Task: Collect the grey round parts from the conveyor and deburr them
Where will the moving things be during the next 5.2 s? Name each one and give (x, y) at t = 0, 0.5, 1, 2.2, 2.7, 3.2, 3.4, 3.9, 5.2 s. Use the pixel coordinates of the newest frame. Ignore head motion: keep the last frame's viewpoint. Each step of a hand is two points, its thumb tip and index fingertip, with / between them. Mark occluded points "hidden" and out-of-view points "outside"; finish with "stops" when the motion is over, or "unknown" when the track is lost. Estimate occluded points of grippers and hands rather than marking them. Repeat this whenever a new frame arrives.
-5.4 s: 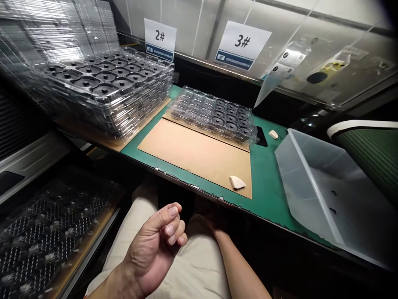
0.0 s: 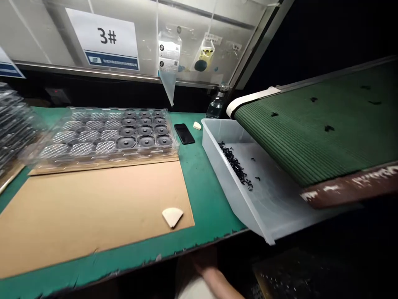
grey round plastic part: hidden outside outside outside (381, 56) (135, 206) (109, 233) (84, 262) outside
grey round plastic part: hidden outside outside outside outside (150, 179) (125, 205) (112, 225) (101, 236)
grey round plastic part: hidden outside outside outside outside (376, 74) (229, 153) (133, 192) (120, 199)
grey round plastic part: hidden outside outside outside outside (379, 43) (218, 121) (133, 168) (128, 176)

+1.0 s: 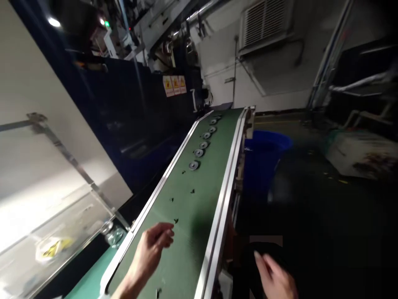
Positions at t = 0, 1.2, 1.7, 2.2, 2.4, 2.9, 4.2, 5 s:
grey round plastic part: (194, 165) (193, 156) (142, 226) hidden hidden hidden hidden hidden
grey round plastic part: (199, 153) (199, 153) (150, 202) hidden hidden hidden hidden hidden
grey round plastic part: (203, 145) (203, 145) (202, 147) (151, 230) outside outside hidden hidden
grey round plastic part: (207, 135) (203, 137) (199, 136) (140, 212) outside outside outside outside
left hand: (171, 230)/(173, 228) (198, 154)/(194, 156) (148, 199)/(144, 210) unknown
right hand: (257, 259)/(259, 267) (204, 136)/(207, 135) (201, 137)/(203, 136) (141, 212)/(150, 207) outside outside outside unknown

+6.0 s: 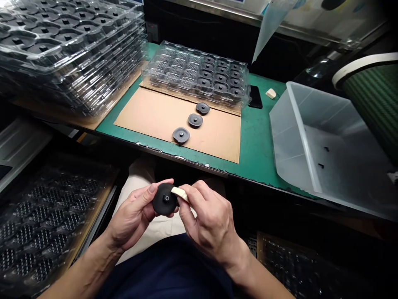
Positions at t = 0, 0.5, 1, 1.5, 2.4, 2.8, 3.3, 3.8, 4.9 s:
cream wedge-shaped sponge: (180, 194) (179, 202) (175, 202) (175, 189) (169, 192) (171, 194) (166, 202) (172, 196) (175, 191)
grey round plastic part: (165, 199) (162, 195) (157, 187) (161, 194) (159, 200) (153, 185) (157, 211) (160, 185) (159, 190)
left hand: (159, 184)/(172, 182) (154, 185)/(164, 177) (149, 185)/(155, 170) (151, 187)/(162, 176) (153, 187)/(163, 181) (146, 186)/(149, 170) (154, 190)/(165, 202) (158, 191)/(156, 171) (153, 191)/(155, 175)
right hand: (184, 201)/(181, 203) (180, 204)/(180, 211) (175, 199)/(171, 205) (172, 197)/(166, 192) (170, 195)/(164, 191) (169, 192)/(170, 202) (168, 204)/(160, 196) (170, 189)/(173, 201) (171, 192)/(175, 201)

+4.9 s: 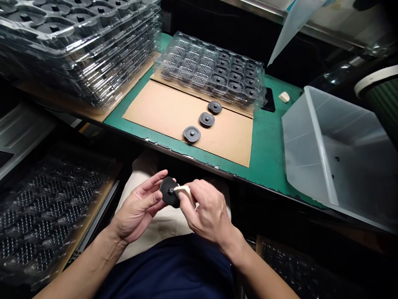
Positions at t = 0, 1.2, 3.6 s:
cream wedge-shaped sponge: (183, 192) (172, 204) (239, 143)
grey round plastic part: (170, 191) (170, 216) hidden
left hand: (164, 192)/(165, 174) (162, 198)/(177, 188) (102, 156)/(100, 159)
right hand: (183, 194)/(186, 203) (180, 203)/(172, 197) (236, 142)/(236, 146)

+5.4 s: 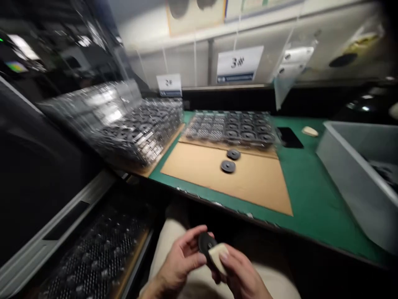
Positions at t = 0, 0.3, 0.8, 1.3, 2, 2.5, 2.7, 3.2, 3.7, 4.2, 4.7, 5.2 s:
cream wedge-shaped sponge: (218, 257) (217, 264) (217, 250) (218, 245) (217, 245) (218, 256) (208, 262) (208, 258) (215, 246) (209, 260) (204, 274) (208, 247)
grey round plastic part: (207, 247) (198, 255) (193, 248) (197, 252) (197, 260) (197, 257) (199, 287) (195, 271) (192, 241) (195, 274) outside (199, 239)
left hand: (206, 259)/(205, 229) (200, 263)/(197, 231) (196, 256)/(193, 224) (201, 262)/(197, 227) (193, 241)/(201, 232) (191, 240)/(200, 232) (199, 251)/(214, 252) (195, 248)/(207, 244) (192, 243)/(190, 220) (194, 250)/(205, 249) (198, 257)/(208, 280) (204, 261)/(197, 226)
right hand: (221, 253)/(210, 265) (219, 255)/(211, 266) (219, 256)/(218, 265) (220, 254)/(219, 261) (222, 253)/(225, 264) (221, 259)/(223, 271) (217, 265)/(213, 262) (215, 261)/(210, 260) (214, 250)/(223, 269) (215, 264)/(211, 261) (214, 273)/(202, 270) (209, 248)/(213, 266)

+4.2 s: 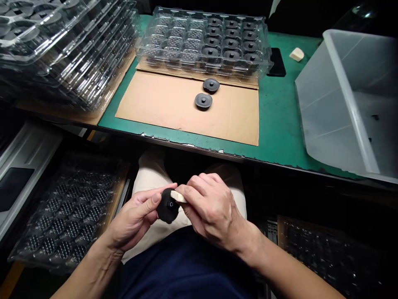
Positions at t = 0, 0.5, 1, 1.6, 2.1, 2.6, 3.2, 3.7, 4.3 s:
cream wedge-shaped sponge: (178, 197) (172, 210) (176, 187) (182, 181) (173, 196) (165, 210) (182, 179) (200, 180) (176, 217)
grey round plastic part: (168, 206) (170, 221) (170, 179) (167, 188) (168, 208) (166, 214) (165, 187) (165, 194) (163, 197)
left hand: (162, 192)/(175, 187) (167, 196)/(178, 210) (173, 199)/(165, 169) (164, 197)/(160, 170) (156, 201)/(171, 186) (162, 193)/(174, 189) (160, 195)/(157, 169) (163, 180)/(170, 174) (176, 187)/(171, 185)
right hand: (184, 200)/(181, 196) (182, 208)/(171, 206) (176, 188)/(182, 202) (183, 184)/(186, 188) (178, 196)/(175, 194) (179, 206)/(170, 203) (183, 182)/(187, 191) (196, 178)/(193, 174) (173, 200)/(167, 215)

